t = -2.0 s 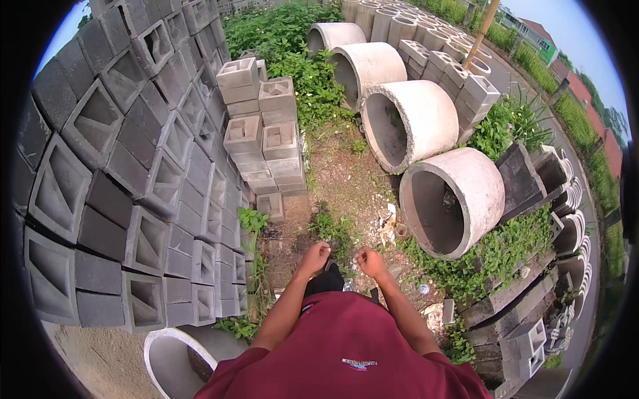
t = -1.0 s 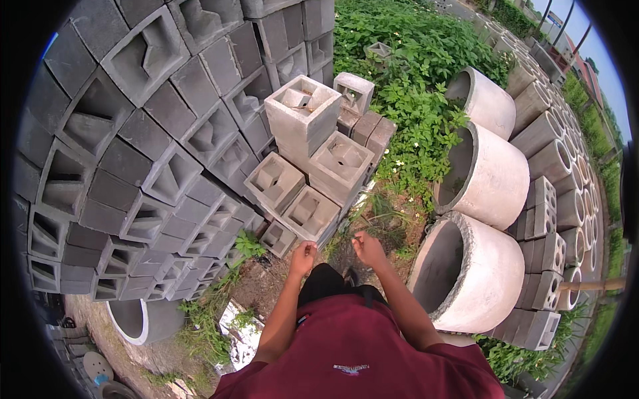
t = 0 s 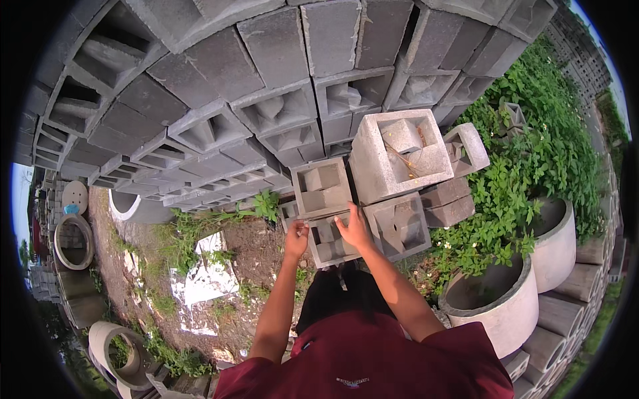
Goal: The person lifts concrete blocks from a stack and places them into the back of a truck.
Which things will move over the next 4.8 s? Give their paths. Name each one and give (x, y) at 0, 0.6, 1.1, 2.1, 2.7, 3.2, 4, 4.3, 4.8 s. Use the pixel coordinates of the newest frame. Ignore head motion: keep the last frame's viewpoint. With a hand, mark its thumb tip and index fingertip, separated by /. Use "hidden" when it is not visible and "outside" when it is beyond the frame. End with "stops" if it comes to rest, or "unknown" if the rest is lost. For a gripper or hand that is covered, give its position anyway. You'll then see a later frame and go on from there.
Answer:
concrete breeze block with diamond pattern: (321, 187) (322, 188) (323, 187) (270, 290) (206, 358) (150, 346) (84, 274) (74, 245) (65, 211)
left hand: (308, 225)/(302, 221) (311, 199)/(300, 196) (316, 201)/(302, 194) (272, 310)/(255, 301) (212, 371)/(215, 366) (159, 360)/(162, 356) (86, 285)/(90, 284) (75, 255)/(78, 255) (65, 221)/(68, 221)
right hand: (336, 218)/(350, 200) (337, 192)/(356, 189) (337, 190)/(353, 188) (293, 278)/(293, 259) (215, 348)/(205, 329) (154, 335)/(149, 321) (87, 270)/(89, 257) (75, 239)/(80, 231) (66, 205)/(71, 199)

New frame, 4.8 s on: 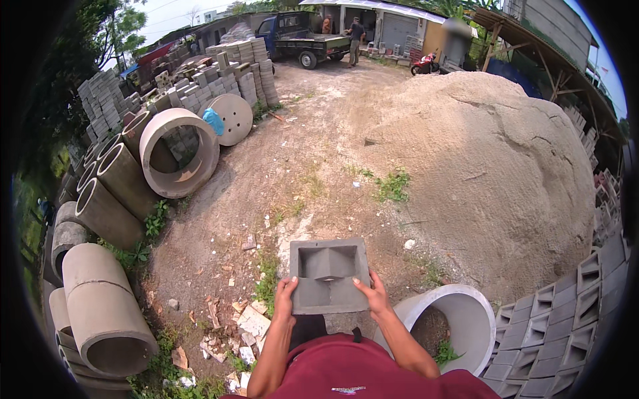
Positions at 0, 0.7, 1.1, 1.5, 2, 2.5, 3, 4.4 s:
concrete breeze block with diamond pattern: (329, 275) (309, 138) (317, 104) (317, 86) (315, 72) (318, 62) (322, 56) (346, 48)
left hand: (294, 279)/(296, 280) (290, 136)/(290, 141) (301, 102)/(301, 106) (304, 84)/(304, 88) (305, 70)/(305, 73) (310, 60)/(310, 63) (315, 55)/(315, 57) (340, 47)/(340, 49)
right hand: (355, 281)/(362, 268) (325, 139)/(331, 139) (329, 103)/(334, 105) (326, 85)/(330, 87) (323, 70)/(326, 73) (325, 62)/(328, 64) (327, 55)/(330, 58) (350, 47)/(352, 49)

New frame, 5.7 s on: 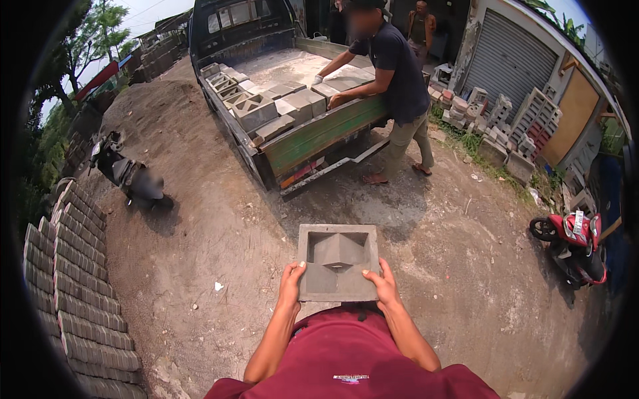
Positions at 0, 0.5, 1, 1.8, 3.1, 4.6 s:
concrete breeze block with diamond pattern: (338, 262) (337, 189) (327, 140) (337, 82) hidden hidden
left hand: (303, 266)/(303, 265) (309, 197)/(308, 200) (304, 142)/(304, 146) (279, 174)/(277, 176) (225, 387)/(232, 387) unknown
right hand: (365, 273)/(371, 257) (361, 191)/(362, 181) (348, 140)/(350, 134) (315, 157)/(313, 161) (196, 376)/(197, 374) unknown

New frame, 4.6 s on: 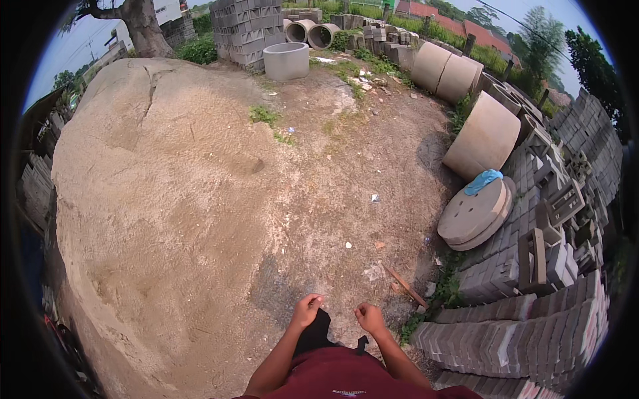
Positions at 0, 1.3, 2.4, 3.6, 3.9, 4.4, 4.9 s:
left hand: (322, 301)/(322, 299) (315, 92)/(314, 97) (318, 57)/(316, 60) (316, 42)/(315, 44) (319, 34)/(319, 35) (306, 34)/(306, 35) (297, 32)/(297, 34)
right hand: (355, 310)/(360, 311) (332, 89)/(334, 95) (325, 55)/(326, 58) (326, 42)/(327, 44) (327, 37)/(328, 39) (317, 35)/(318, 36) (303, 30)/(303, 31)

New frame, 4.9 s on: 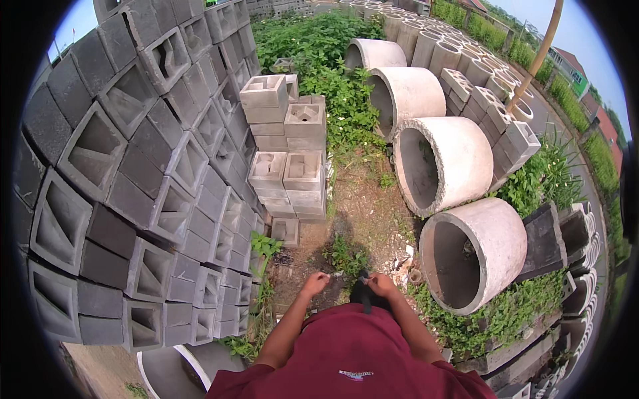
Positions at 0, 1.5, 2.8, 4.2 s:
concrete breeze block with four-square pattern: (304, 119) (306, 120) (316, 126) (309, 284)
left hand: (330, 277)/(330, 279) (306, 130)/(299, 152) (326, 135)/(314, 151) (347, 304)/(339, 310)
right hand: (366, 281)/(370, 279) (317, 111)/(319, 107) (312, 113)/(315, 129) (264, 272)/(273, 286)

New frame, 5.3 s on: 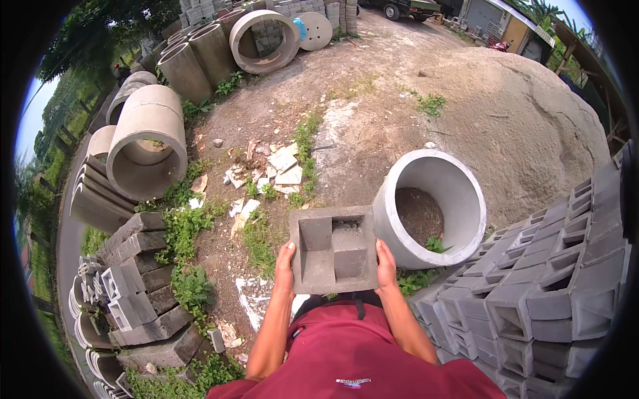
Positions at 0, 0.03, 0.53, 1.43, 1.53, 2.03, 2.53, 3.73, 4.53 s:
concrete breeze block with four-square pattern: (333, 249) (333, 241) (339, 119) (369, 38) (374, 35) (390, 23) (390, 15) (396, 8) (408, 6)
left hand: (291, 246)/(298, 241) (288, 236)/(299, 233) (307, 111)/(316, 115) (351, 31)/(355, 36) (356, 28)/(360, 33) (377, 18)/(379, 22) (379, 11)/(381, 14) (389, 5)/(390, 7) (402, 4)/(403, 6)
right hand: (380, 242)/(369, 236) (380, 234)/(369, 229) (373, 117)/(367, 119) (386, 37)/(386, 41) (390, 35)/(389, 39) (402, 23)/(402, 26) (401, 16)/(400, 18) (403, 8)/(403, 10) (414, 7)/(414, 9)

